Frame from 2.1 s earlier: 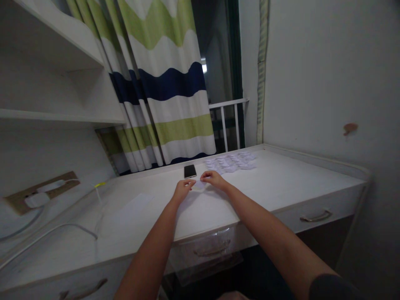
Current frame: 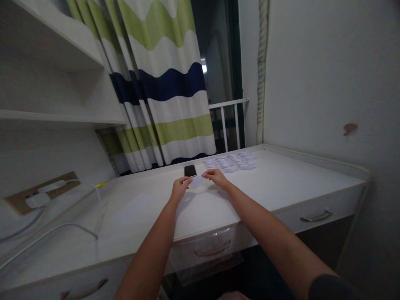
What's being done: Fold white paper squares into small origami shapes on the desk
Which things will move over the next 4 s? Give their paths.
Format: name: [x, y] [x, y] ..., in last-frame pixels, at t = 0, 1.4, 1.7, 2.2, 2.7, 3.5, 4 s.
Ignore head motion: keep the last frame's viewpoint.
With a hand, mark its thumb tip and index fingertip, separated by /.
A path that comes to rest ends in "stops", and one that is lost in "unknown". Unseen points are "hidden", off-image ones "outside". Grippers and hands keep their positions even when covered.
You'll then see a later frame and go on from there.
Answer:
left hand: [192, 179]/[193, 179] [201, 185]/[198, 182] [201, 186]/[198, 182] [200, 185]/[197, 181] [199, 185]/[195, 177] [192, 183]/[194, 177] [193, 178]/[194, 179]
right hand: [202, 176]/[202, 178] [197, 184]/[200, 182] [197, 184]/[200, 182] [198, 184]/[199, 182] stops

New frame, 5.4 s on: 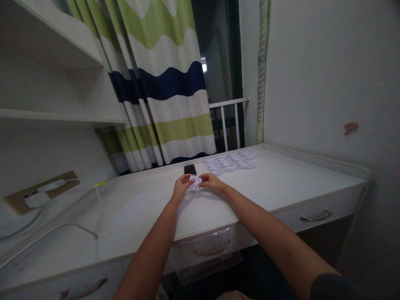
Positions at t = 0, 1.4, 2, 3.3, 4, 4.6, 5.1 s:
right hand: [198, 187]/[196, 183] [201, 179]/[197, 179] [199, 179]/[193, 176] [198, 180]/[195, 179] [199, 177]/[197, 179] [198, 182]/[198, 183] [197, 181]/[196, 180]

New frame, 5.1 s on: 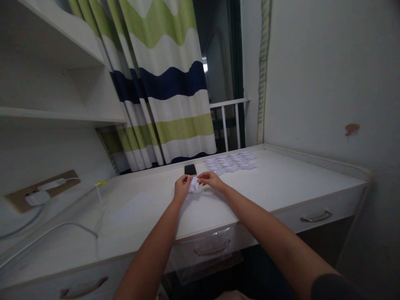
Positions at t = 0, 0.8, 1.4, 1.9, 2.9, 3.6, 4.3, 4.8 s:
left hand: [192, 176]/[193, 179] [195, 177]/[196, 179] [199, 180]/[198, 179] [199, 181]/[199, 180] [198, 180]/[197, 179] [198, 180]/[199, 179] [195, 181]/[197, 176] [193, 180]/[195, 177]

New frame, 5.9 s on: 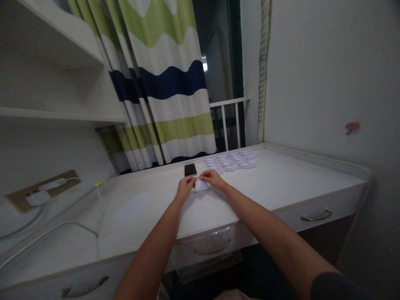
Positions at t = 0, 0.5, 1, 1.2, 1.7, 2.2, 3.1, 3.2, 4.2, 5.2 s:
white origami paper: [200, 184] [201, 185] [200, 184] [200, 184] [197, 180] [194, 177] [194, 177] [194, 177] [196, 182] [198, 184]

